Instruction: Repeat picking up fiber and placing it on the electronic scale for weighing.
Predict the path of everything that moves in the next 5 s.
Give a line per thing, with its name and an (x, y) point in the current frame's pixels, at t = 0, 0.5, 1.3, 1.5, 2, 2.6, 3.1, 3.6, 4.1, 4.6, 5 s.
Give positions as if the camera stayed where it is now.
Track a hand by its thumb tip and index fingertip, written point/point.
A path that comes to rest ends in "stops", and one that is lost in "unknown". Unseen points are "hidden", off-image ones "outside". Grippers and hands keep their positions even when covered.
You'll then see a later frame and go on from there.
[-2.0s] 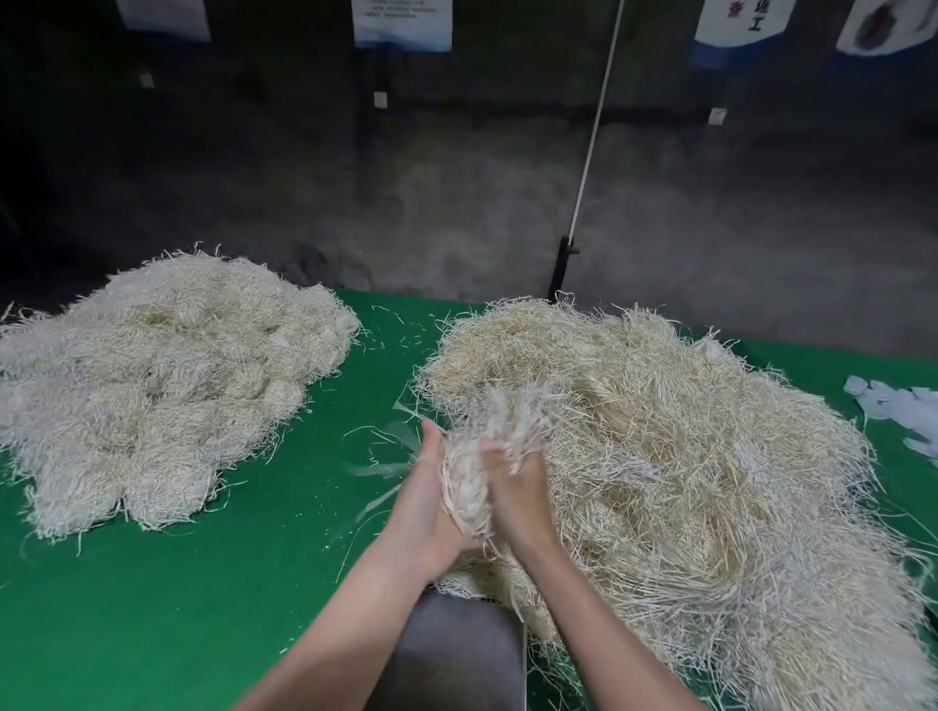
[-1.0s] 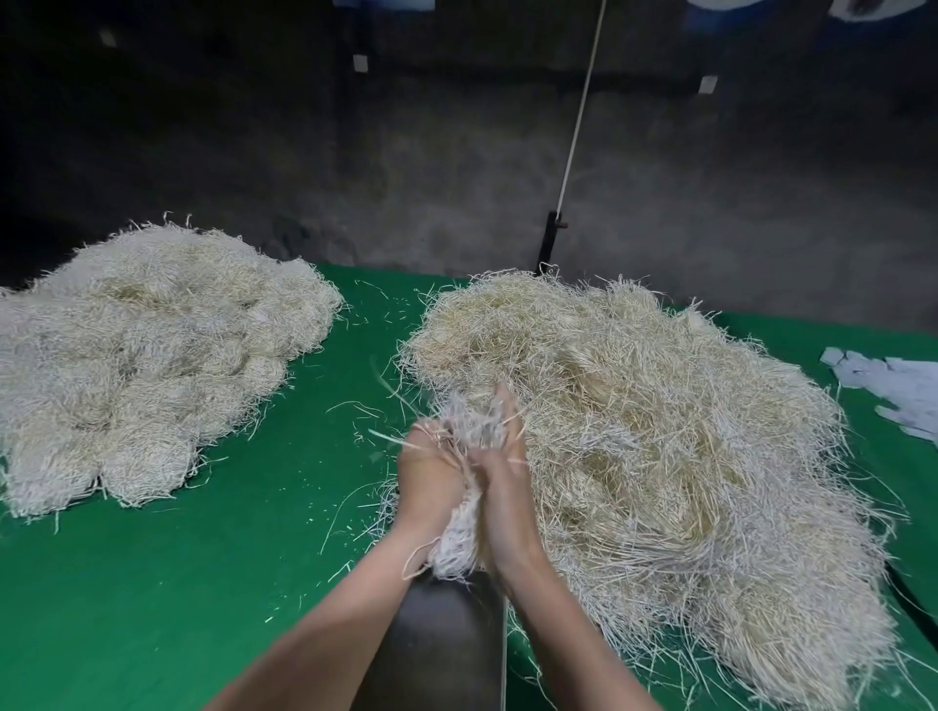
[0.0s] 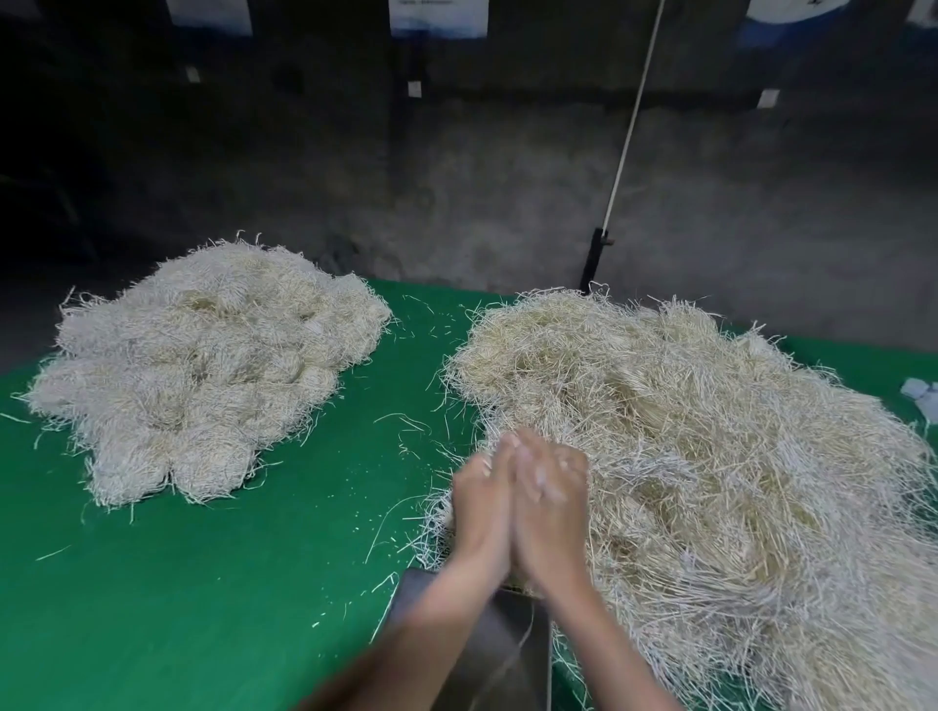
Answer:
bundle of pale fiber: (516, 491) (513, 506) (540, 468) (487, 476) (528, 528) (539, 499) (549, 558) (511, 528) (517, 548) (524, 520) (536, 545)
left hand: (513, 432)/(523, 459) (508, 455)/(523, 475) (519, 454)/(497, 452) (456, 417)/(509, 448) (514, 458)/(531, 478) (526, 450)/(546, 471) (556, 500)/(544, 467) (517, 451)/(523, 487) (523, 443)/(506, 451) (514, 459)/(518, 476) (512, 458)/(528, 475)
right hand: (517, 443)/(507, 431) (529, 470)/(516, 511) (569, 408)/(579, 408) (493, 481)/(491, 501) (545, 457)/(538, 504) (572, 449)/(545, 464) (544, 433)/(558, 399) (535, 470)/(519, 518) (519, 463)/(507, 465) (521, 466)/(539, 499) (553, 470)/(553, 521)

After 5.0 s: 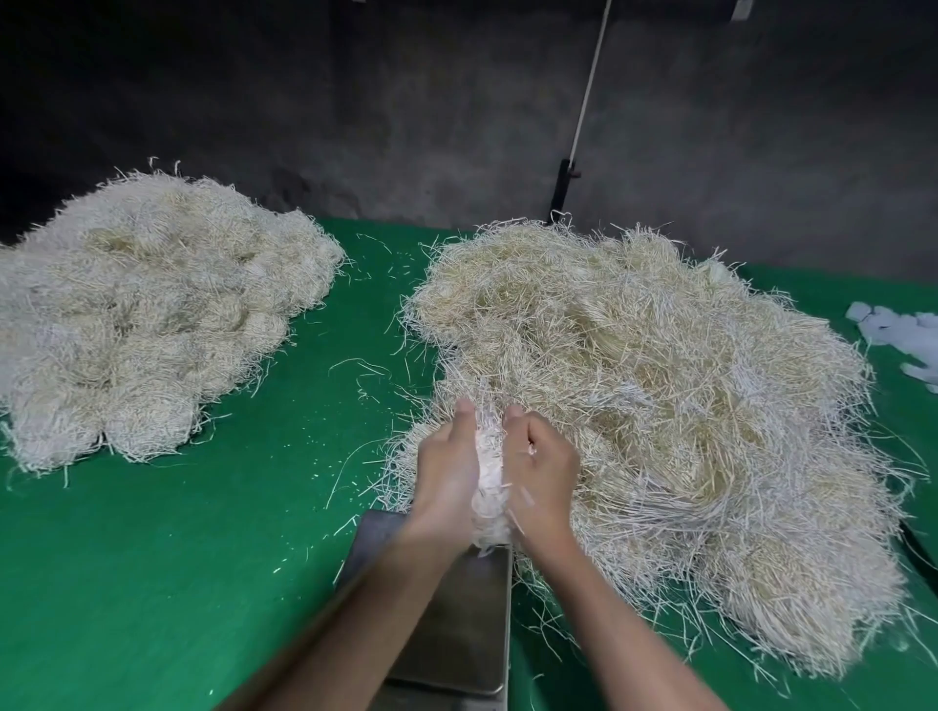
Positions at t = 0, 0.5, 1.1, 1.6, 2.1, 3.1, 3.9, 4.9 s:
bundle of pale fiber: (491, 481) (488, 485) (481, 435) (475, 481) (430, 501) (500, 510) (487, 495) (421, 449)
left hand: (466, 395)/(484, 412) (475, 392)/(473, 410) (505, 415)/(478, 405) (433, 383)/(483, 418) (449, 387)/(419, 380) (457, 419)/(456, 481) (481, 456)/(475, 439) (363, 454)/(334, 415)
right hand: (508, 405)/(506, 456) (533, 391)/(534, 356) (520, 407)/(495, 423) (481, 408)/(465, 391) (396, 464)/(429, 425) (505, 512)/(511, 447) (517, 442)/(559, 441) (428, 401)/(458, 382)

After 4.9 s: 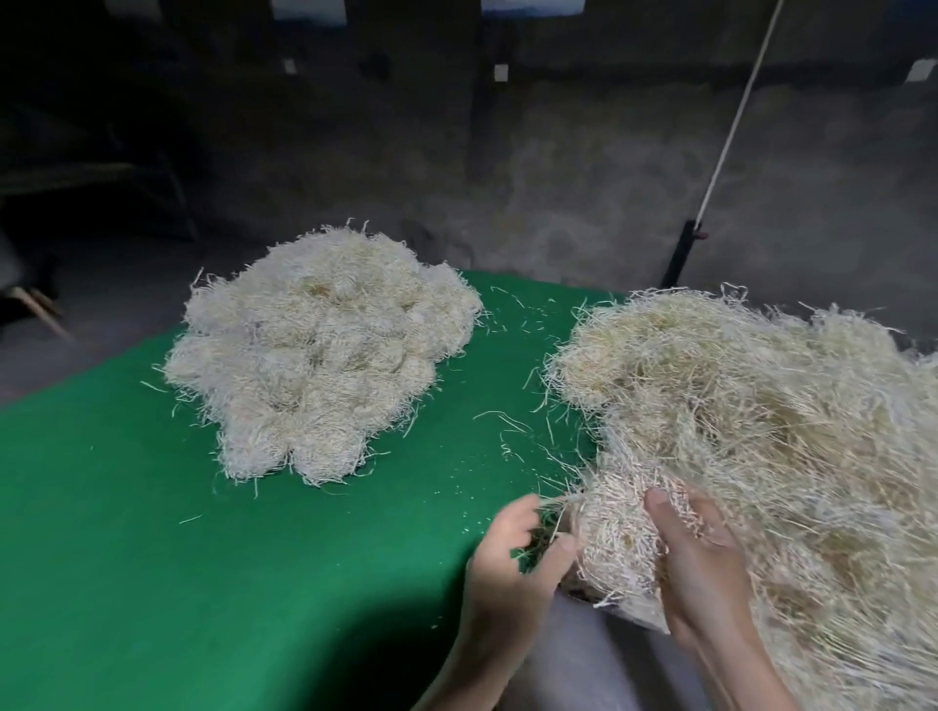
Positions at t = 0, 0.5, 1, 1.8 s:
bundle of pale fiber: (627, 540) (376, 487) hidden hidden
left hand: (573, 535)/(543, 487) (375, 494)/(372, 479) unknown
right hand: (641, 489)/(669, 471) (416, 478)/(444, 446) unknown

